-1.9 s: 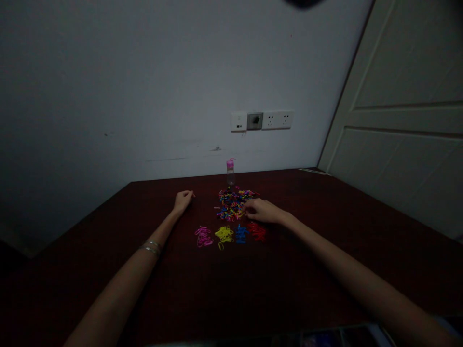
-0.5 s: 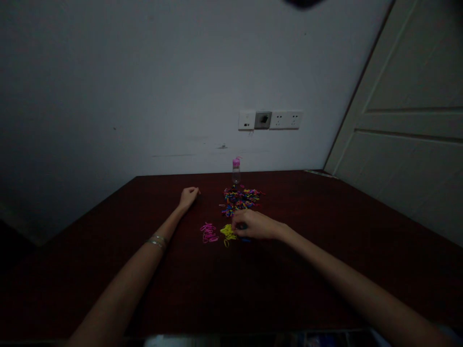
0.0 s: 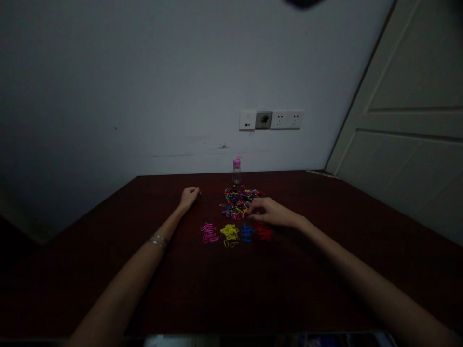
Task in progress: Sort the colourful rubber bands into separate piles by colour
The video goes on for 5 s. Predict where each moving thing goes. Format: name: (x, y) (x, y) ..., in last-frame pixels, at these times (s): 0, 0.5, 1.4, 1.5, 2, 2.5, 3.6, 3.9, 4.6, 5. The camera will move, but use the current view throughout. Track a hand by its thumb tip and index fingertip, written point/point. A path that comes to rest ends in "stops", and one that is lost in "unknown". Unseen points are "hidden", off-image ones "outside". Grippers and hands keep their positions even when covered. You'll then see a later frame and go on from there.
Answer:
pink rubber band: hidden (221, 206) (221, 206) (218, 208) (207, 225) hidden hidden hidden hidden hidden
red rubber band: hidden hidden hidden hidden hidden (263, 194) (265, 194) (264, 194) (266, 224) hidden
left hand: (199, 189)/(200, 194) (205, 194)/(204, 198) (217, 206)/(219, 208) (214, 208)/(217, 209) (204, 225)/(209, 227) (206, 193)/(206, 196) (200, 189)/(202, 193) (200, 189)/(202, 193) (201, 189)/(203, 193) (205, 191)/(206, 195)
right hand: (252, 217)/(250, 216) (289, 205)/(285, 201) (289, 205)/(285, 201) (289, 205)/(285, 202) (289, 205)/(285, 202) (289, 204)/(285, 201) (267, 194)/(266, 193) (267, 193)/(267, 194) (270, 222)/(268, 224) (279, 208)/(276, 205)

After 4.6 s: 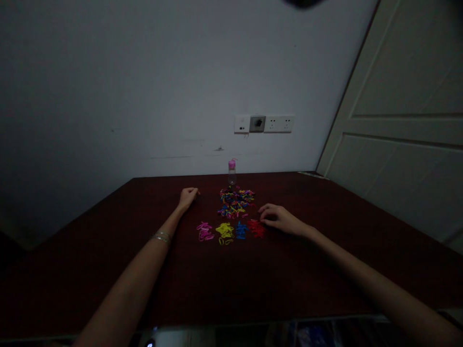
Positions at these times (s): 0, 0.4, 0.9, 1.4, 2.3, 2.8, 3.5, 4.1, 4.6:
black rubber band: hidden hidden (246, 200) (257, 202) hidden hidden hidden hidden hidden
pink rubber band: hidden hidden hidden hidden hidden hidden hidden (252, 202) (230, 210)
left hand: (197, 190)/(199, 194) (201, 192)/(202, 196) (244, 201)/(246, 197) (254, 204)/(254, 204) (242, 194)/(239, 198) (195, 185)/(197, 191) (195, 189)/(197, 193) stops
right hand: (263, 220)/(261, 222) (272, 208)/(270, 204) (275, 209)/(272, 203) (274, 209)/(272, 203) (275, 209)/(272, 203) (276, 209)/(273, 203) (260, 207)/(256, 204) (256, 206)/(253, 205) (234, 213)/(231, 211)

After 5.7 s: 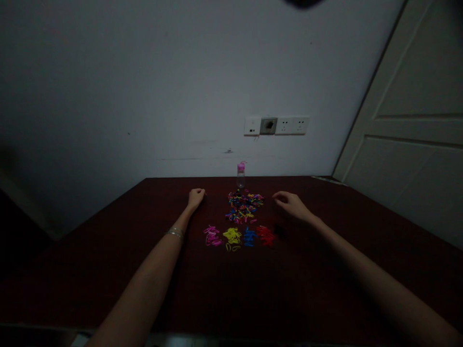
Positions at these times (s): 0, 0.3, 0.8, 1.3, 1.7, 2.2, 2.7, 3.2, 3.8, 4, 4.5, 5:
pink rubber band: hidden hidden hidden hidden hidden (247, 190) (240, 194) (213, 225) hidden hidden hidden hidden
left hand: (204, 191)/(206, 195) (203, 191)/(205, 194) (204, 191)/(206, 195) (236, 192)/(236, 192) (245, 192)/(245, 190) (245, 191)/(245, 190) (240, 193)/(240, 192) (211, 226)/(214, 224) (211, 192)/(208, 196) (207, 184)/(208, 190) stops
right hand: (277, 201)/(272, 199) (284, 207)/(281, 203) (284, 208)/(281, 204) (285, 209)/(281, 204) (285, 209)/(281, 204) (285, 209)/(281, 204) (286, 208)/(281, 204) (286, 209)/(282, 204) (287, 209)/(282, 204) (287, 209)/(283, 204) (285, 209)/(279, 203) (259, 223)/(249, 220)

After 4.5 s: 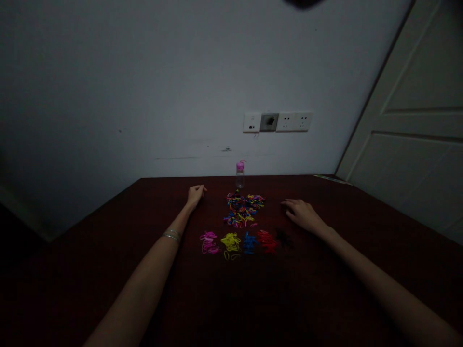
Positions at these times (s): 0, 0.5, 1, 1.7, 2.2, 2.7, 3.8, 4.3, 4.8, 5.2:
pink rubber band: (253, 226) (253, 227) (236, 226) hidden hidden hidden hidden hidden hidden hidden
red rubber band: hidden hidden hidden hidden hidden (228, 200) (251, 212) (264, 233) hidden hidden
left hand: (204, 186)/(206, 191) (204, 186)/(206, 192) (205, 187)/(207, 193) (205, 187)/(208, 193) (227, 199)/(227, 200) (228, 203)/(229, 202) (249, 210)/(250, 211) (261, 233)/(264, 233) (221, 193)/(221, 194) (215, 192)/(214, 194)
right hand: (287, 211)/(281, 205) (259, 227)/(248, 224) (243, 226)/(231, 223) (247, 209)/(237, 207) (289, 199)/(285, 197) (289, 200)/(285, 199) (289, 200)/(285, 199) (289, 200)/(285, 199) (275, 202)/(272, 200) (265, 208)/(263, 206)

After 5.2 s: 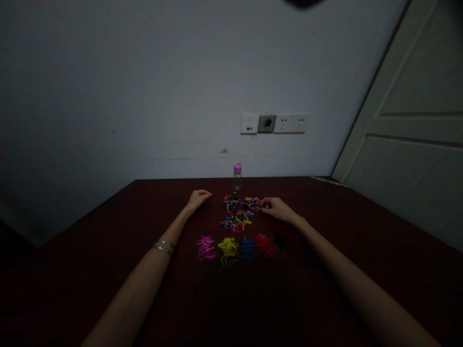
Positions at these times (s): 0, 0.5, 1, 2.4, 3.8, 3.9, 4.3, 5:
pink rubber band: hidden hidden hidden hidden (223, 200) (223, 200) (224, 204) (205, 238)
left hand: (212, 194)/(211, 196) (213, 195)/(212, 197) (213, 195)/(212, 198) (224, 204)/(225, 203) (223, 200)/(222, 201) (222, 199)/(222, 201) (223, 205)/(223, 207) (202, 236)/(207, 237)
right hand: (262, 210)/(261, 208) (263, 208)/(261, 209) (262, 202)/(262, 204) (276, 199)/(275, 200) (278, 202)/(277, 202) stops

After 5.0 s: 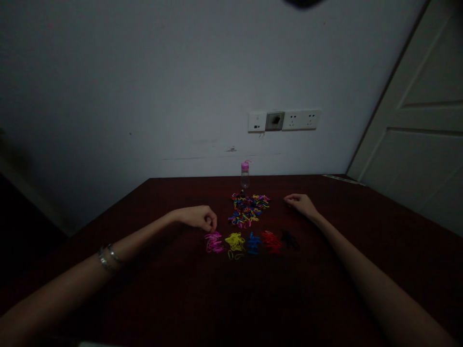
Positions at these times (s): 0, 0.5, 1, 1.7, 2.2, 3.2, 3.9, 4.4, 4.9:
yellow rubber band: hidden hidden hidden hidden (268, 202) (270, 203) (238, 234) hidden hidden
left hand: (210, 230)/(215, 232) (216, 193)/(217, 195) (210, 186)/(210, 186) (209, 188)/(211, 186) (211, 188)/(213, 187) (211, 188)/(214, 188) (214, 189)/(216, 189) (226, 195)/(226, 195) (230, 199)/(232, 199)
right hand: (286, 201)/(285, 201) (286, 201)/(284, 201) (285, 203)/(283, 203) (271, 207)/(266, 203) (272, 206)/(267, 202) (275, 204)/(270, 200) (245, 236)/(236, 234) (261, 203)/(259, 204) (283, 197)/(283, 199)

